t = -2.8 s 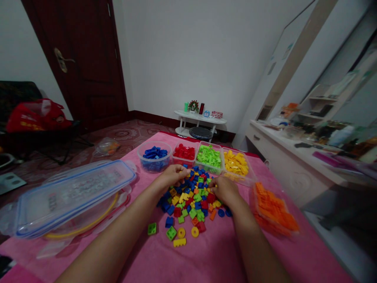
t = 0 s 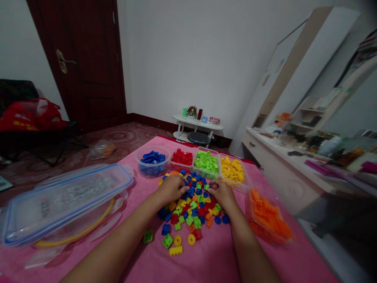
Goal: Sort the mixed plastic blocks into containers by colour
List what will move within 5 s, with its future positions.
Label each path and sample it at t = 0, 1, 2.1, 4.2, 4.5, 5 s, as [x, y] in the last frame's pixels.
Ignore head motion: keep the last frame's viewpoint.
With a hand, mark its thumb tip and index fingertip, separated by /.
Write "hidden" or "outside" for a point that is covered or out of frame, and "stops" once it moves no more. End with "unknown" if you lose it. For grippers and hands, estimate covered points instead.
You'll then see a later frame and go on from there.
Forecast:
handful of red blocks: [214, 186] [208, 199] [217, 187] [184, 154] hidden hidden
left hand: [188, 188]/[185, 194] [207, 203]/[205, 198] [187, 214]/[187, 210] [194, 144]/[191, 144] [193, 169]/[195, 169] [187, 186]/[187, 184]
right hand: [209, 189]/[209, 184] [211, 202]/[211, 198] [217, 190]/[219, 188] [216, 169]/[214, 170] [206, 182]/[202, 178] [202, 191]/[201, 188]

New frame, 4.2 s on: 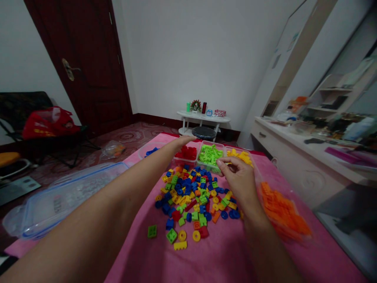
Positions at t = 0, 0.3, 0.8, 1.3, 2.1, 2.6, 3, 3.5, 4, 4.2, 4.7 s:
pile of mixed plastic blocks: [193, 198] [193, 198] [189, 200] [188, 199] [182, 198] stops
handful of blue blocks: hidden hidden hidden hidden [192, 173] [190, 182] [169, 150] hidden hidden hidden hidden
green square block: [153, 232] [153, 232] [153, 232] [153, 232] [153, 232] [153, 232] [153, 232] [151, 232] [200, 202] [196, 193] hidden
left hand: [196, 138]/[193, 138] [196, 164]/[198, 164] [191, 181]/[191, 179] [185, 175]/[188, 177] [191, 175]/[189, 177] unknown
right hand: [219, 161]/[217, 163] [210, 176]/[205, 172] [207, 185]/[205, 182] [194, 190]/[192, 179] [205, 179]/[203, 177] [200, 170]/[198, 171] [202, 168]/[201, 172] [148, 241]/[145, 228] [198, 206]/[196, 205] [194, 197]/[190, 194] [180, 211]/[172, 204]

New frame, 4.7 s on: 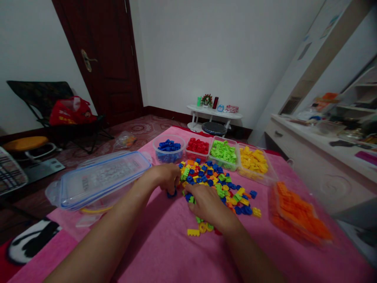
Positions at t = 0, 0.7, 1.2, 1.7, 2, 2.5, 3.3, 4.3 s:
handful of green blocks: hidden hidden hidden hidden hidden [189, 168] [210, 168] [227, 149]
left hand: [172, 195]/[177, 190] [202, 178]/[202, 172] [205, 164]/[208, 168] [186, 139]/[185, 136] [192, 169]/[190, 164] [188, 172]/[192, 166] [209, 169]/[208, 164] [188, 167]/[190, 163]
right hand: [194, 201]/[185, 194] [225, 182]/[221, 176] [213, 169]/[211, 161] [224, 172]/[222, 169] [216, 197]/[215, 183] [225, 176]/[224, 171] [211, 172]/[209, 163] [223, 149]/[229, 140]

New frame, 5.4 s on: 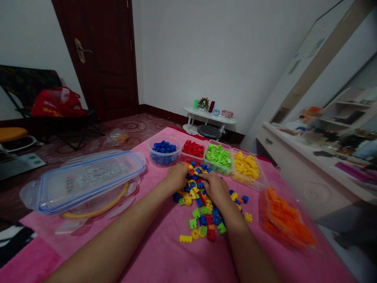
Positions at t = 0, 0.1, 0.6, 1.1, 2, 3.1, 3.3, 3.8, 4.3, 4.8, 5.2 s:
handful of red blocks: hidden hidden [202, 179] [201, 171] [194, 143] hidden hidden hidden hidden hidden hidden
left hand: [186, 179]/[189, 178] [185, 180]/[188, 179] [184, 180]/[186, 183] [201, 167]/[203, 171] [204, 129]/[200, 128] [199, 172]/[200, 174] [198, 168]/[199, 166] [197, 171]/[193, 175] [188, 163]/[187, 170] stops
right hand: [204, 182]/[199, 175] [203, 182]/[198, 176] [206, 179]/[203, 177] [208, 168]/[205, 165] [229, 162]/[225, 161] [231, 165]/[228, 164] [235, 166]/[231, 165] [209, 183]/[207, 172] unknown

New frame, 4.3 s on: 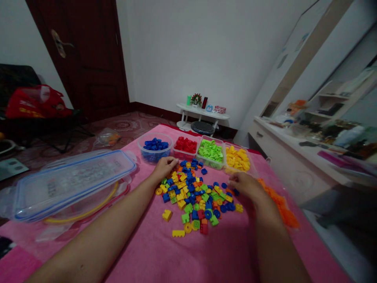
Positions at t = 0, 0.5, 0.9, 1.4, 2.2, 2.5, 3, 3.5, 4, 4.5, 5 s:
pile of mixed plastic blocks: [196, 194] [196, 194] [192, 192] [189, 190] [182, 185] [184, 186] stops
handful of green blocks: hidden hidden hidden hidden hidden hidden hidden [199, 201] [189, 200] [217, 147] hidden

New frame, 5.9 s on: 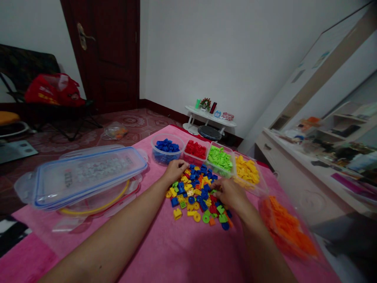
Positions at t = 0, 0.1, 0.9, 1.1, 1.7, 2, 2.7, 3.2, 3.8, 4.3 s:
handful of green blocks: hidden hidden [185, 206] [182, 204] [230, 154] hidden hidden hidden hidden hidden
handful of blue blocks: hidden hidden hidden hidden hidden hidden [204, 200] [211, 192] [203, 206] [219, 186]
left hand: [189, 164]/[188, 170] [189, 164]/[188, 170] [189, 164]/[189, 169] [189, 165]/[189, 169] [189, 164]/[189, 170] [189, 164]/[189, 170] [189, 165]/[188, 170] [188, 164]/[189, 169] [188, 165]/[188, 171] [214, 165]/[221, 180]
right hand: [217, 195]/[211, 189] [216, 195]/[210, 188] [184, 207]/[182, 206] [185, 204]/[183, 205] [227, 154]/[230, 149] [209, 188]/[207, 185] [207, 201]/[199, 194] [212, 198]/[204, 197] [202, 212]/[196, 210] [212, 188]/[209, 180]

